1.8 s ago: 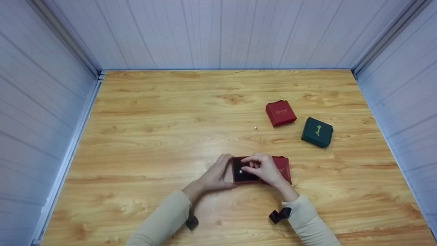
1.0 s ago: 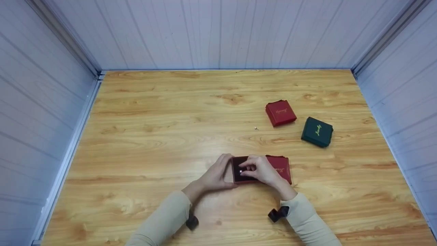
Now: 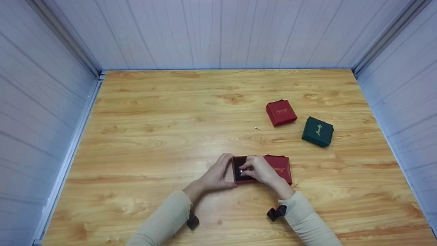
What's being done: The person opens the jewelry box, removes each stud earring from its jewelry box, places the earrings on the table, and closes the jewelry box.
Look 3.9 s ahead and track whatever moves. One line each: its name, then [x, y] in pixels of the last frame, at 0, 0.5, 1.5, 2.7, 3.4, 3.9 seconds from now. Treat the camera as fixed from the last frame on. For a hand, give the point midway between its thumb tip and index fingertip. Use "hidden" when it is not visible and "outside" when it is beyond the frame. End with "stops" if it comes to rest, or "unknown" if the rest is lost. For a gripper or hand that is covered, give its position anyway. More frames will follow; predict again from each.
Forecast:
pearl stud earring: [241, 171] [241, 171] [241, 169] [240, 163] [242, 154] [244, 146]
right hand: [237, 170] [237, 170] [237, 169] [237, 163] [239, 153] [241, 145]

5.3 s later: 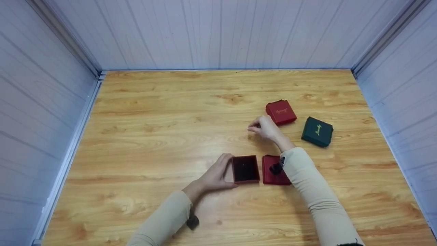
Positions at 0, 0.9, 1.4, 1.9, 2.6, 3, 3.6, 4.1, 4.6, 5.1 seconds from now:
right hand: [246, 127] [247, 126] [247, 127] [246, 128] [249, 124] [249, 122] [251, 126] [255, 134] [259, 143] [262, 151]

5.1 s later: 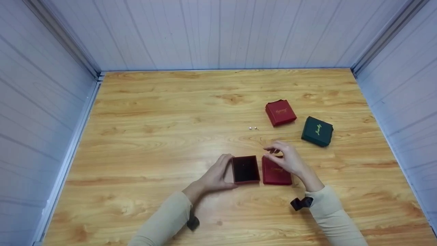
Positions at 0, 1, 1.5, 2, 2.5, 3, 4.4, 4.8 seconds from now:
red jewelry box lid with gold lettering: [277, 170] [277, 170] [276, 169] [276, 169] [276, 170] [276, 169] [270, 169] [264, 168]
right hand: [262, 151] [268, 163] [268, 168] [268, 171] [267, 171] [267, 171] [262, 171] [256, 170]

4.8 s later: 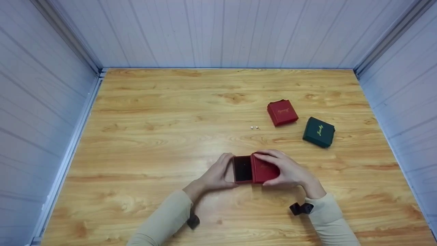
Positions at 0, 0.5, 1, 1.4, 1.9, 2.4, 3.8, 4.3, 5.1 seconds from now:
red jewelry box base with black lining: [245, 169] [244, 170] [241, 171] [237, 172] [237, 174] [241, 183] stops
red jewelry box lid with gold lettering: [266, 168] [260, 167] [255, 167] [252, 167] [249, 167] [247, 168] stops
right hand: [258, 169] [252, 168] [247, 168] [244, 168] [241, 169] [239, 169] stops

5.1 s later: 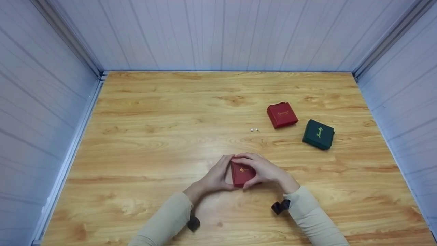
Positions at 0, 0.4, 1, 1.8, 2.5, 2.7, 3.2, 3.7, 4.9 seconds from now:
left hand: [235, 170] [235, 169] [233, 169] [237, 169] [239, 169] [240, 169] [245, 170] stops
right hand: [237, 173] [236, 173] [237, 173] [239, 170] [242, 169] [243, 168] [251, 163] [258, 155] [284, 130]

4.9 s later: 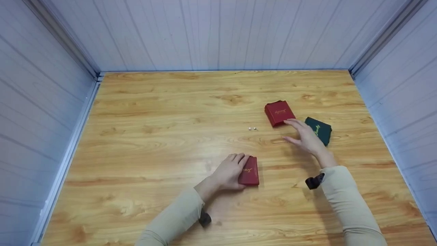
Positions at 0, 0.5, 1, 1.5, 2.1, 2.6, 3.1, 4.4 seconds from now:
red jewelry box base with black lining: [248, 184] [244, 181] [237, 173] [228, 164] [220, 153] [213, 143] [208, 137] [203, 135]
red jewelry box lid with gold lettering: [247, 169] [242, 167] [235, 160] [227, 151] [219, 140] [212, 131] [207, 126] [201, 124]
left hand: [245, 169] [241, 166] [233, 159] [225, 151] [218, 140] [210, 131] [205, 125] [201, 124]
right hand: [282, 128] [296, 123] [303, 125] [307, 127] stops

